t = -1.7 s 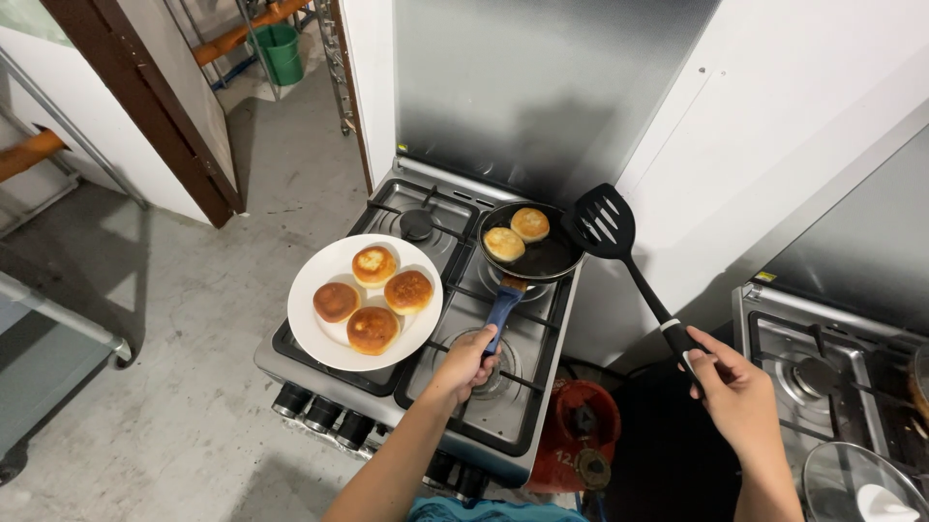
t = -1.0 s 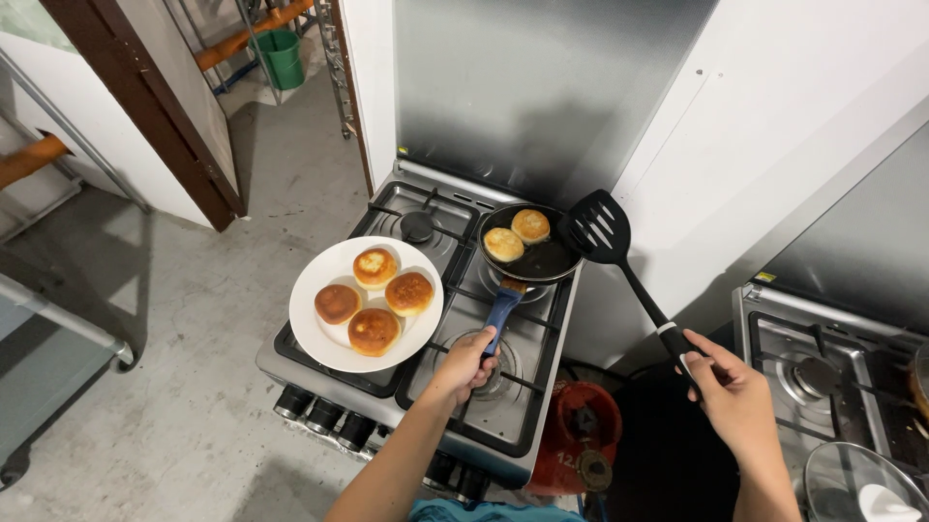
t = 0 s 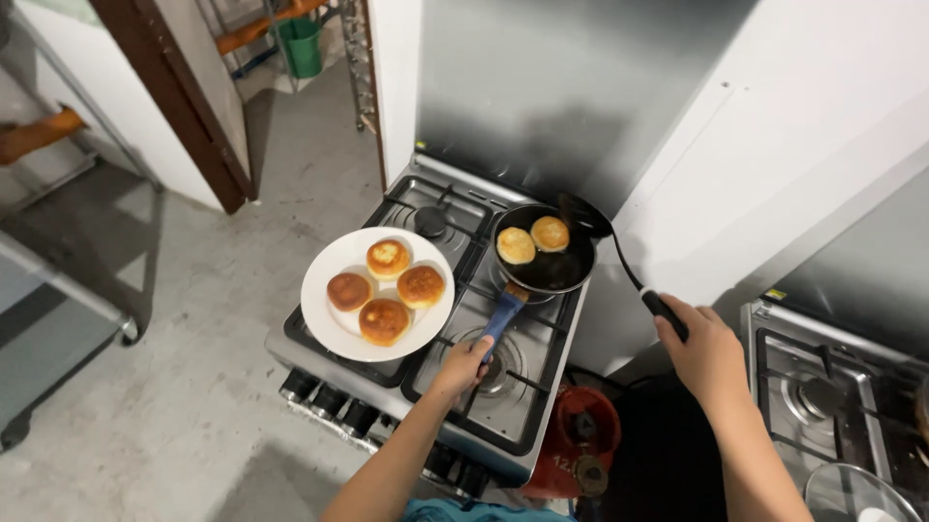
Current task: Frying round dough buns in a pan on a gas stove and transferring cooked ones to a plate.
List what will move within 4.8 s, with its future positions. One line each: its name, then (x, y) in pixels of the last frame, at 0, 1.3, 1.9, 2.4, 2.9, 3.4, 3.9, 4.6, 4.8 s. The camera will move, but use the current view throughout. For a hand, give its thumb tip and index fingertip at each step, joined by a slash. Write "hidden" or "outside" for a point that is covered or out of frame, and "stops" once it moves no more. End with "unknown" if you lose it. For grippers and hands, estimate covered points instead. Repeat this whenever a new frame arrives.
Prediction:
black slotted spatula: (620, 254) (612, 248) (598, 254) (609, 267) (609, 280) (603, 268) (618, 291) (615, 258) (619, 258)
round golden dough bun: (515, 245) (515, 245) (515, 245) (515, 245) (519, 264) (526, 264) (526, 264) (532, 244) (539, 246)
left hand: (489, 340)/(488, 363) (494, 385)/(488, 399) (481, 392)/(479, 404) (486, 388)/(482, 403) stops
right hand: (660, 321)/(666, 297) (655, 287)/(654, 271) (630, 263)/(629, 257) (658, 295)/(652, 283) (663, 308)/(661, 294) (650, 302)/(648, 287) (681, 327)/(678, 310) (668, 292)/(669, 284) (661, 288)/(662, 282)

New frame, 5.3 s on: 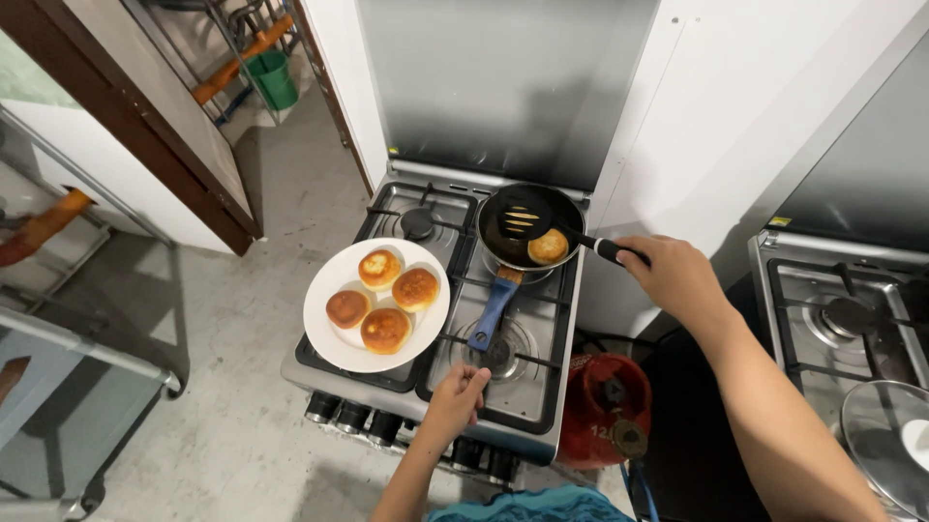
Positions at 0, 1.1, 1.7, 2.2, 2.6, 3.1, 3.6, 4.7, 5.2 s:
black slotted spatula: (572, 235) (580, 261) (611, 242) (627, 260) (649, 268) (633, 261) (612, 248) (566, 232) (568, 219)
round golden dough bun: (518, 222) (510, 240) stops
left hand: (484, 370)/(482, 379) (463, 483)/(447, 481) (465, 512)/(457, 515) (490, 356)/(466, 342) (490, 332)/(469, 327) (491, 321)/(471, 318) (497, 316)/(472, 309) (475, 356)/(449, 332) (473, 368)/(448, 345)
right hand: (621, 254)/(621, 244) (672, 317)/(662, 305) (700, 310)/(700, 291) (695, 330)/(696, 311) (707, 335)/(710, 314) (682, 329)/(686, 311) (648, 303)/(659, 275) (615, 268)/(620, 245) (613, 232)/(611, 211)

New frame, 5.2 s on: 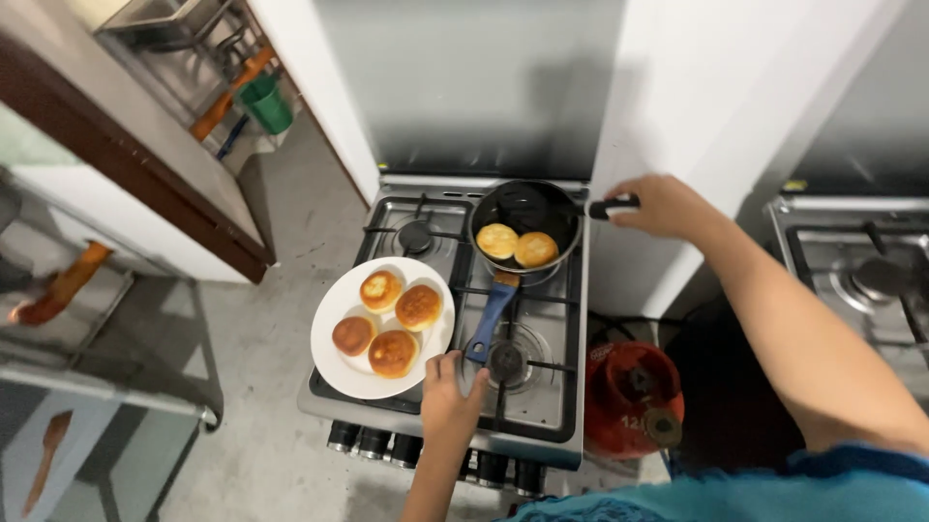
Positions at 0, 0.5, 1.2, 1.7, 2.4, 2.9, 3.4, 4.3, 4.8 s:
black slotted spatula: (569, 212) (607, 225) (572, 232) (625, 223) (606, 227) (599, 227) (594, 229) (597, 244) (597, 244)
left hand: (485, 373)/(458, 352) (485, 373)/(457, 354) (491, 376)/(465, 355) (500, 453)/(488, 458) (475, 491)/(464, 489) (438, 502)/(468, 511) (443, 509)/outside (474, 450)/(475, 461) (498, 337)/(478, 318)
right hand: (617, 221)/(613, 199) (681, 247)/(674, 222) (627, 261)/(618, 233) (692, 258)/(684, 230) (672, 254)/(670, 225) (671, 244)/(663, 217) (674, 261)/(665, 227) (673, 276)/(665, 242) (669, 288)/(665, 256)

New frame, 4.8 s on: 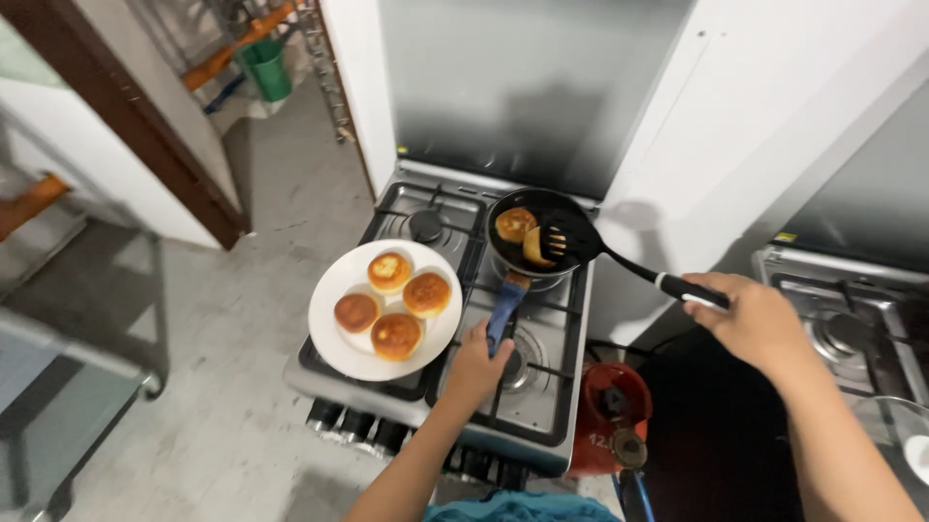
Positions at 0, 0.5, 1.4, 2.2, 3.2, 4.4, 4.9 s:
black slotted spatula: (621, 261) (619, 229) (595, 243) (615, 222) (603, 235) (582, 246) (590, 265)
round golden dough bun: (541, 245) (538, 243) (535, 223) (540, 214) (546, 228) (533, 235) (531, 240)
left hand: (507, 341)/(488, 319) (507, 320)/(518, 335) stops
right hand: (689, 311)/(687, 281) (666, 280)/(673, 253) (645, 305)/(646, 276) (653, 276)/(661, 250) (679, 314)/(658, 283) (658, 323)/(630, 293) (668, 345)/(643, 309)

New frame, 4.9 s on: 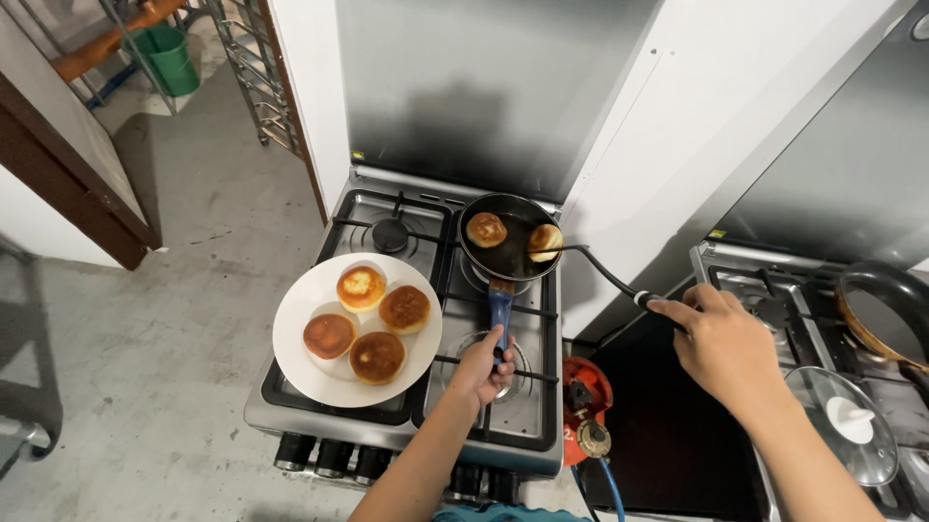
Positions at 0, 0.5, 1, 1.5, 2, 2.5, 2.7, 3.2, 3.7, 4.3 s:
black slotted spatula: (598, 264) (572, 249) (586, 232) (557, 241) (554, 249) (552, 251) (562, 249) (580, 241) (584, 237) (543, 237)
round golden dough bun: (544, 242) (524, 223) (513, 221) (513, 221) (509, 224) (515, 220) (517, 215) (523, 216) (521, 218) (501, 217)
right hand: (681, 337)/(654, 304) (647, 300)/(614, 278) (630, 297)/(623, 264) (598, 298)/(595, 269) (603, 317)/(601, 285) (593, 322)/(591, 292) (600, 320)/(600, 290) (614, 312)/(618, 284) (607, 308)/(616, 280) (572, 312)/(575, 283)

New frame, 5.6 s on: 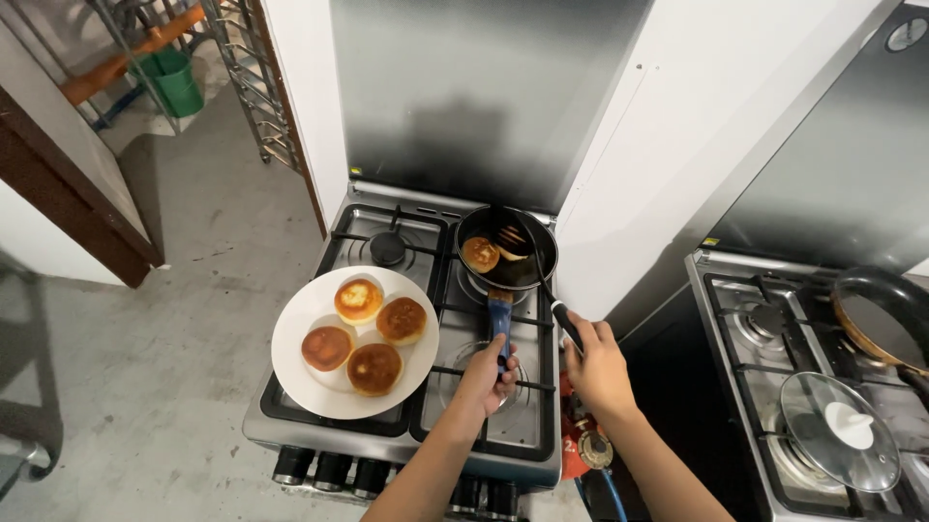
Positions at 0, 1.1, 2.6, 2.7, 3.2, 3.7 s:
black slotted spatula: (539, 270) (562, 265) (601, 287) (599, 292) (572, 257) (570, 248)
round golden dough bun: (511, 242) (524, 240) (519, 277) stops
left hand: (502, 338)/(511, 350) (499, 345)/(515, 359) (499, 369)/(510, 388) (498, 371)/(510, 388) (493, 383)/(505, 395) (484, 409)/(498, 415)
right hand: (568, 342)/(572, 312) (584, 342)/(588, 314) (631, 377)/(639, 345) (641, 357)/(648, 330) (624, 280)/(620, 259) (613, 266)/(608, 248)

